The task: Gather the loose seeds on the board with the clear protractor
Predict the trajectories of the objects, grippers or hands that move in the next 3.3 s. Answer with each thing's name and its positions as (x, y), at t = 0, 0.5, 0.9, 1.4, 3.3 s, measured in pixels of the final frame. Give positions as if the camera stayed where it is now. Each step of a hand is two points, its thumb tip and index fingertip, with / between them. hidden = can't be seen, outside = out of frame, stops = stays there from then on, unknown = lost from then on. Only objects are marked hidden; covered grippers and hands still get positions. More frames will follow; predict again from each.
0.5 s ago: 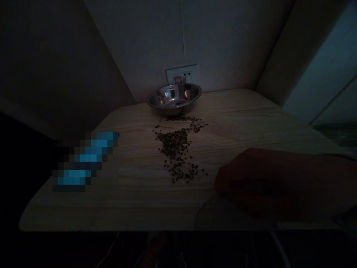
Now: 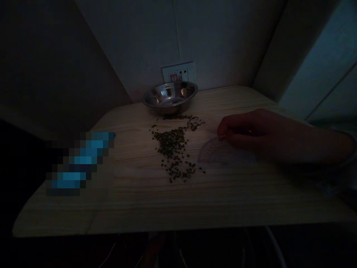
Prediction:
clear plastic protractor: (226, 152) (229, 155) stops
right hand: (222, 140)/(226, 147) (222, 142)/(228, 149) (222, 145)/(231, 152) (223, 147)/(232, 154) (223, 144)/(233, 150)

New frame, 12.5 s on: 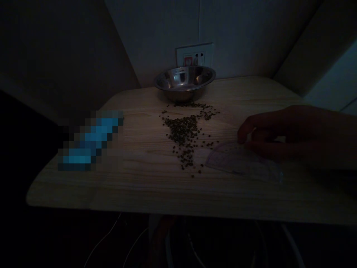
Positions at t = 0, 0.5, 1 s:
right hand: (244, 151)/(250, 153) (241, 148)/(242, 154) (239, 151)/(237, 156)

